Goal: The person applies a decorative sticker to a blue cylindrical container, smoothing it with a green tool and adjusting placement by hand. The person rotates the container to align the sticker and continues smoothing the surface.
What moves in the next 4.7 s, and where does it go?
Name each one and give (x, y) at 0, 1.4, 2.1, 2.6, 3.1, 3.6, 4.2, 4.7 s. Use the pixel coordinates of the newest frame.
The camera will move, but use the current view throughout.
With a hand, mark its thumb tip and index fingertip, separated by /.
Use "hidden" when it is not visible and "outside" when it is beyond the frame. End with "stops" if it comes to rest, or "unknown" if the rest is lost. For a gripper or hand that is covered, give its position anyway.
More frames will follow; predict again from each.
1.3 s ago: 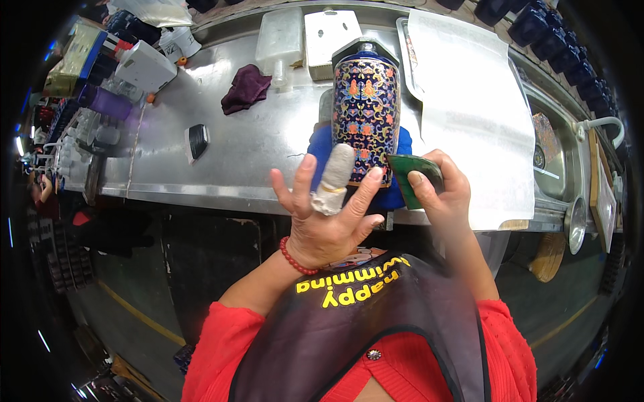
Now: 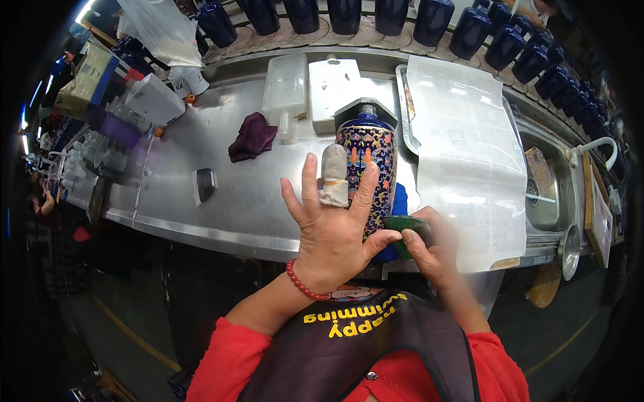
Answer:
left hand: (400, 234)/(373, 166) (412, 205)/(378, 137) (409, 190)/(367, 122) (403, 190)/(370, 126) (406, 188)/(372, 126) (405, 200)/(373, 133) (401, 209)/(347, 142) (403, 205)/(367, 134)

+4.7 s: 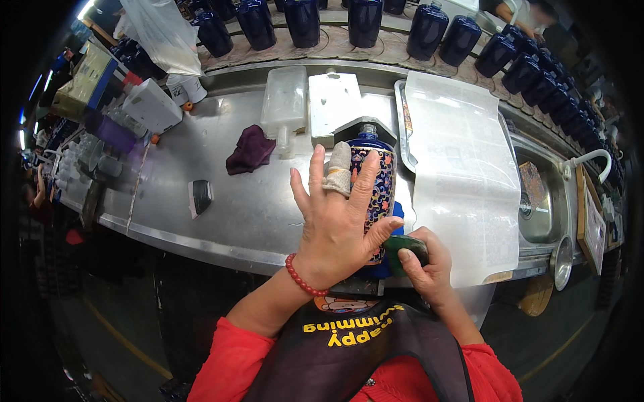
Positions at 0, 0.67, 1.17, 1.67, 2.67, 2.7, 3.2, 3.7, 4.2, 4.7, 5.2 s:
green scraper tool: (404, 250) (394, 188) (390, 175) (390, 174) (408, 182) (408, 182) (411, 184) (408, 182) stops
left hand: (402, 224)/(368, 154) (371, 225)/(361, 182) (372, 226)/(363, 185) (372, 226)/(364, 184) (391, 211)/(378, 156) (392, 212)/(380, 156) (389, 206)/(371, 149) (381, 204)/(359, 151) (384, 204)/(364, 150) (381, 200)/(358, 147) (383, 205)/(357, 148)
right hand: (401, 250)/(403, 245) (410, 201)/(399, 185) (401, 190)/(388, 173) (401, 191)/(389, 171) (423, 198)/(411, 174) stops

